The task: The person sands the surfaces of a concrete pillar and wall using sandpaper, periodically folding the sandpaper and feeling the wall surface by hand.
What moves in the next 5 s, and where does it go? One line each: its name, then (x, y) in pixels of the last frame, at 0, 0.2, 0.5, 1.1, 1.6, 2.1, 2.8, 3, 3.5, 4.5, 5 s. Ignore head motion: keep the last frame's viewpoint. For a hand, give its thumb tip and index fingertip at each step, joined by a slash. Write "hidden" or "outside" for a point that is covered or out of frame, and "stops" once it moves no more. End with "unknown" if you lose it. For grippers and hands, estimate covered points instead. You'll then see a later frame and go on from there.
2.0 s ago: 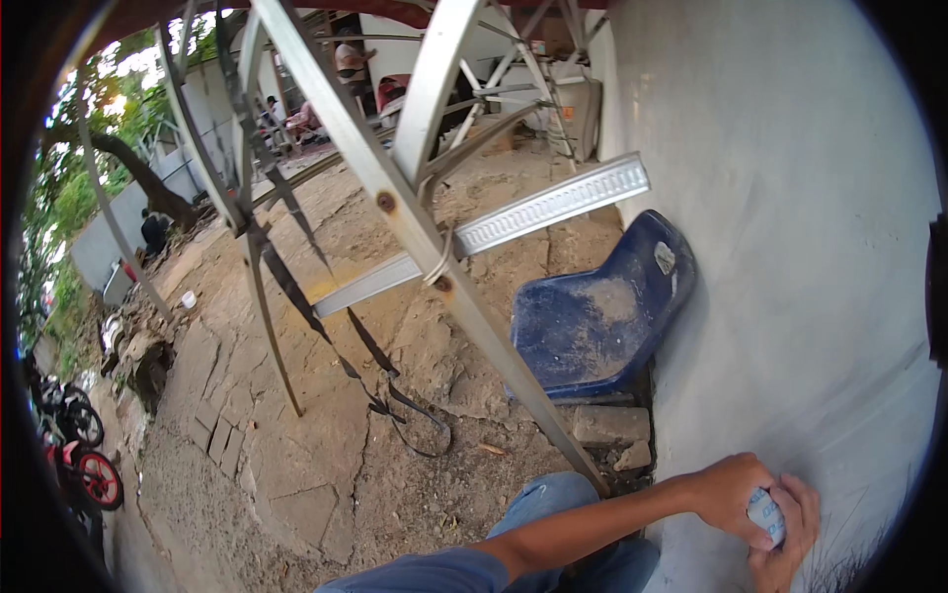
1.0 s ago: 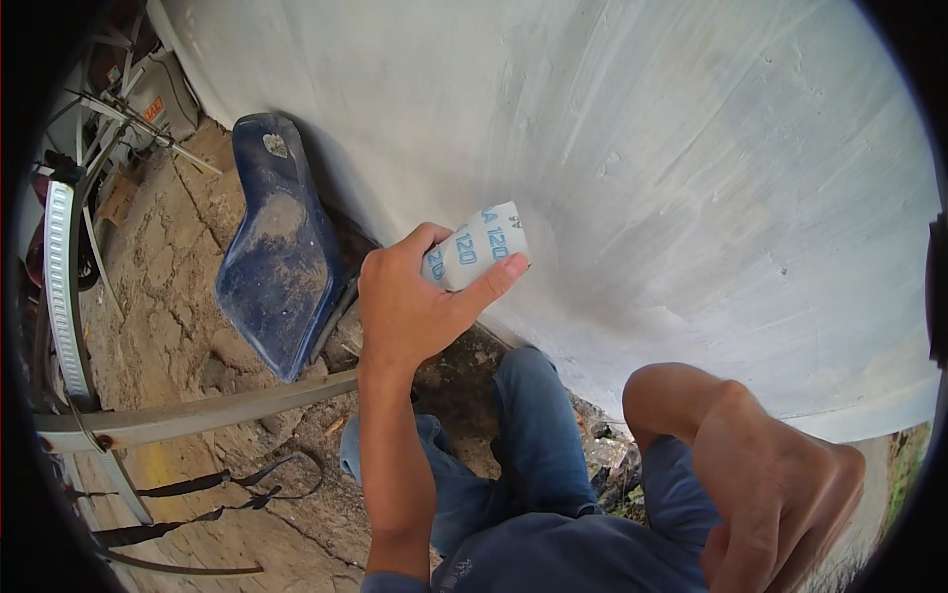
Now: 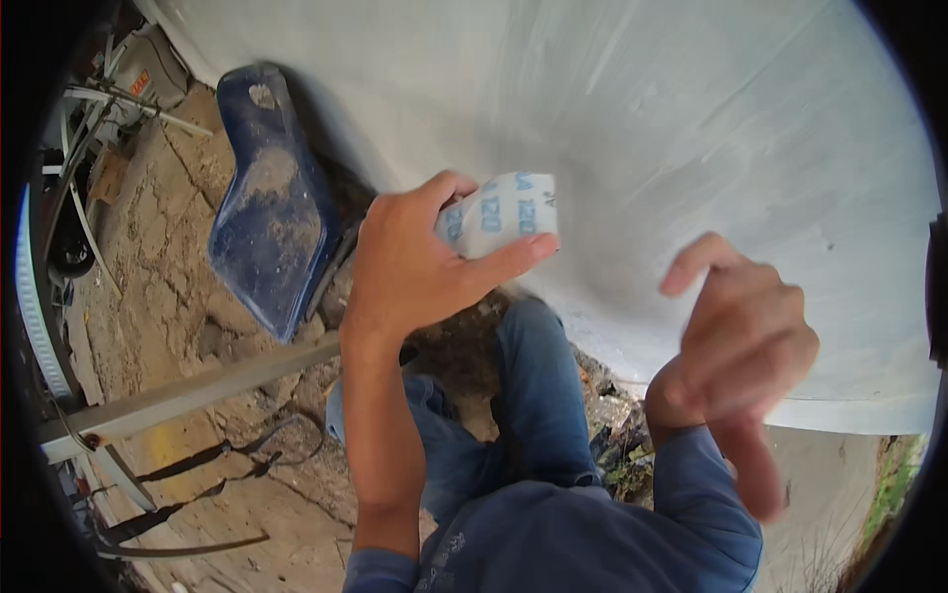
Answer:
folded piece of 120-grit sandpaper: (502, 212) (517, 234) (506, 268) (467, 242) (483, 271) (490, 265) (500, 256) hidden hidden hidden hidden
left hand: (517, 246)/(472, 218) (543, 274)/(503, 229) (542, 313)/(506, 260) (452, 169)/(431, 168) (454, 173)/(427, 177) (487, 168)/(455, 169) (454, 198)/(441, 196) (421, 215)/(410, 217) (560, 205)/(527, 215) (561, 172)/(546, 219) (544, 214)/(528, 225)
right hand: (728, 507)/(696, 409) (543, 356)/(596, 251) (534, 300)/(537, 266) (504, 272)/(472, 250) (502, 297)/(503, 288) (502, 289)/(498, 275) (514, 294)/(511, 272) (500, 295)/(499, 274) (510, 288)/(505, 259) (507, 284)/(503, 254) (527, 315)/(519, 286)

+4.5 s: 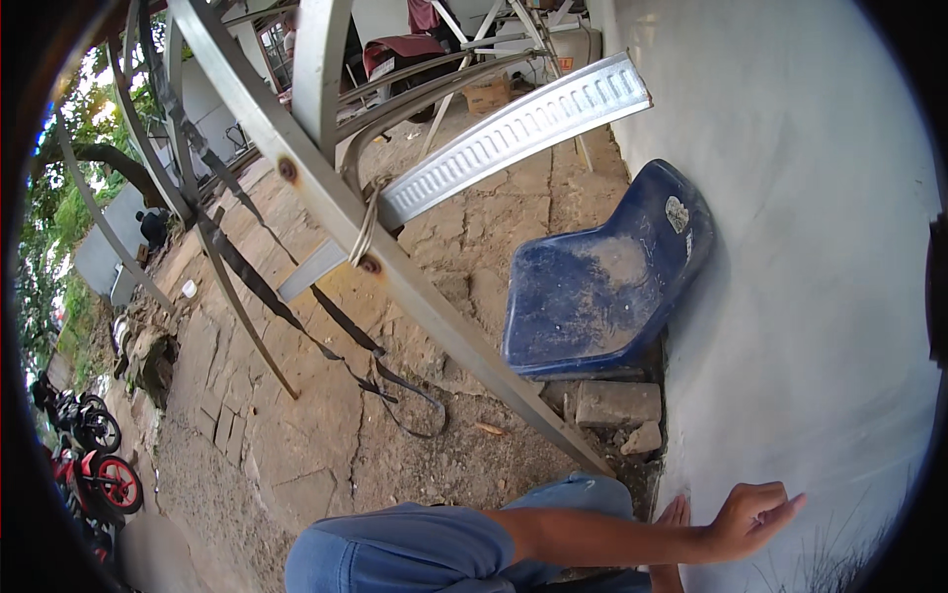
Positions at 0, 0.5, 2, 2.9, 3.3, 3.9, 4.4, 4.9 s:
folded piece of 120-grit sandpaper: hidden hidden (662, 540) outside outside outside outside outside
left hand: (798, 506)/(761, 524) (762, 518)/(747, 514) (744, 455)/(733, 465) (750, 472)/(740, 481) (753, 468)/(748, 474) (748, 454)/(743, 462) stops
right hand: (660, 515)/(682, 495) (642, 546)/(664, 526) (638, 554)/(644, 543) outside outside outside outside outside

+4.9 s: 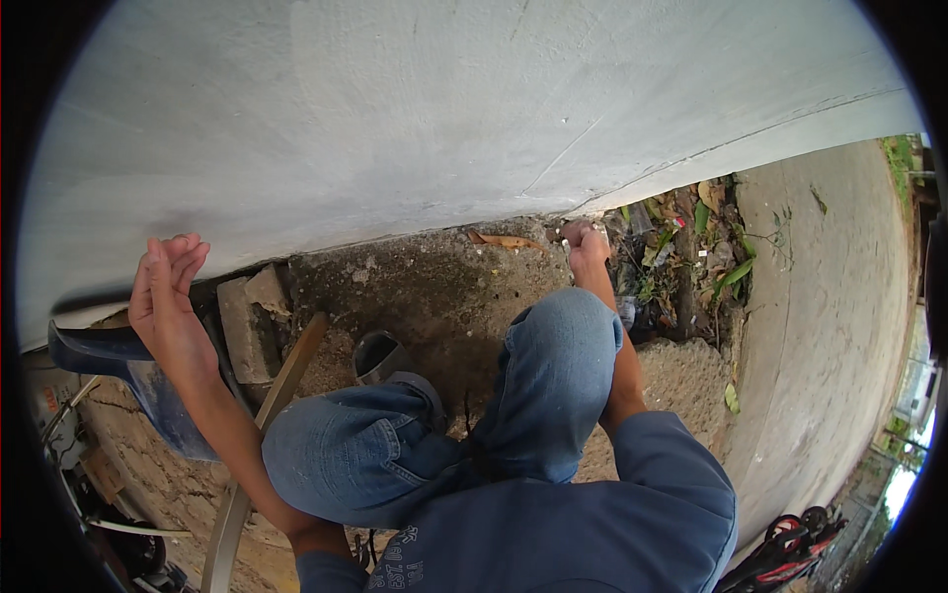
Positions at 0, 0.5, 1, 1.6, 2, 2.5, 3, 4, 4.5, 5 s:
folded piece of 120-grit sandpaper: (575, 231) (554, 225) (399, 271) (458, 224) (306, 272) (367, 239) (294, 259) (291, 251) (362, 292) (320, 267)
left hand: (151, 251)/(177, 244) (158, 256)/(183, 252) (162, 228)/(194, 221) (190, 279)/(212, 273) (281, 304)/(291, 305) (284, 307)/(295, 314) (287, 317)/(300, 326) (322, 314)/(335, 329) (349, 302)/(342, 290) (319, 288)/(324, 283)
right hand: (577, 232)/(581, 224) (565, 222)/(563, 218) (452, 274)/(410, 276) (489, 248)/(491, 240) (341, 303)/(333, 301) (406, 257)/(405, 242) (337, 289)/(325, 270) (337, 268)/(316, 250) (390, 280)/(386, 280) (334, 277)/(315, 258)

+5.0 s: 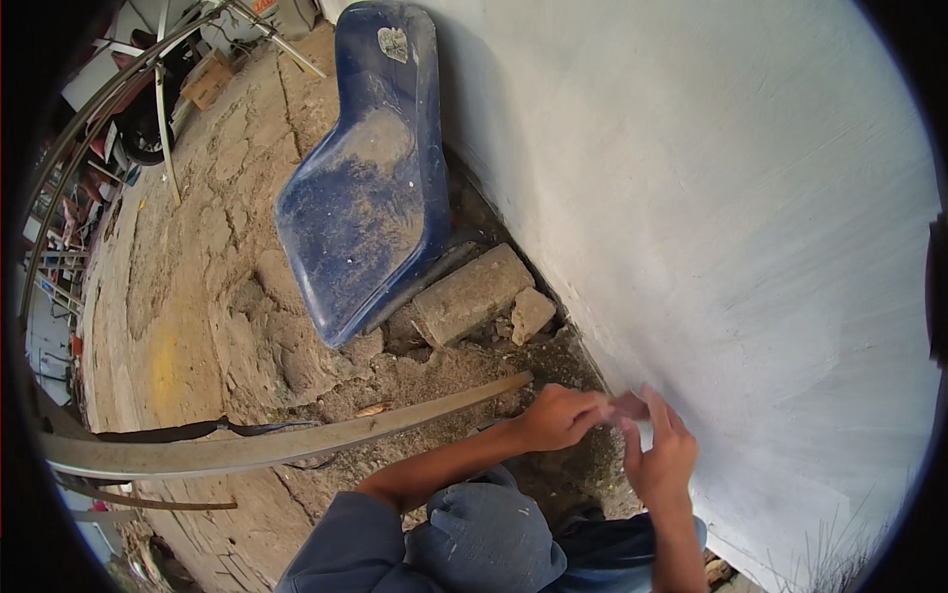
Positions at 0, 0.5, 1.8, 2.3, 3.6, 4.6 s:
folded piece of 120-grit sandpaper: (627, 406) (544, 200) (496, 189) (496, 192) (534, 302) (505, 209)
left hand: (606, 411)/(605, 408) (539, 222)/(534, 215) (498, 196)/(500, 200) (491, 198)/(499, 201) (517, 317)/(514, 306) (512, 214)/(505, 218)
right hand: (627, 426)/(637, 404) (579, 455)/(573, 416) (571, 446)/(585, 418) (550, 455)/(562, 420) (856, 418)/(869, 399) (922, 292)/(903, 268)

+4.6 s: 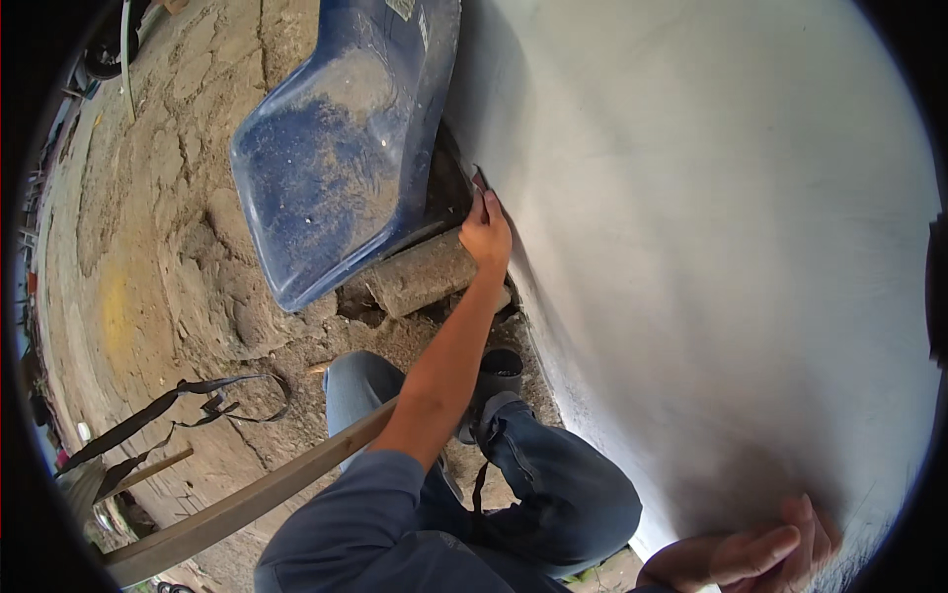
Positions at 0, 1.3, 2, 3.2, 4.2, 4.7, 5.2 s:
folded piece of 120-grit sandpaper: (480, 184) (479, 193) (489, 187) (443, 216) (469, 104) outside hidden
left hand: (487, 193)/(478, 190) (483, 200)/(483, 194) (488, 186)/(488, 177) (375, 269)/(417, 282) (372, 157)/(392, 148) (334, 131)/(380, 129) (230, 114)/(288, 103)
right hand: (786, 536)/(796, 500) (735, 508)/(755, 471) (700, 462)/(727, 432) (413, 312)/(448, 226) (474, 114)/(474, 89) (460, 12)/outside unknown

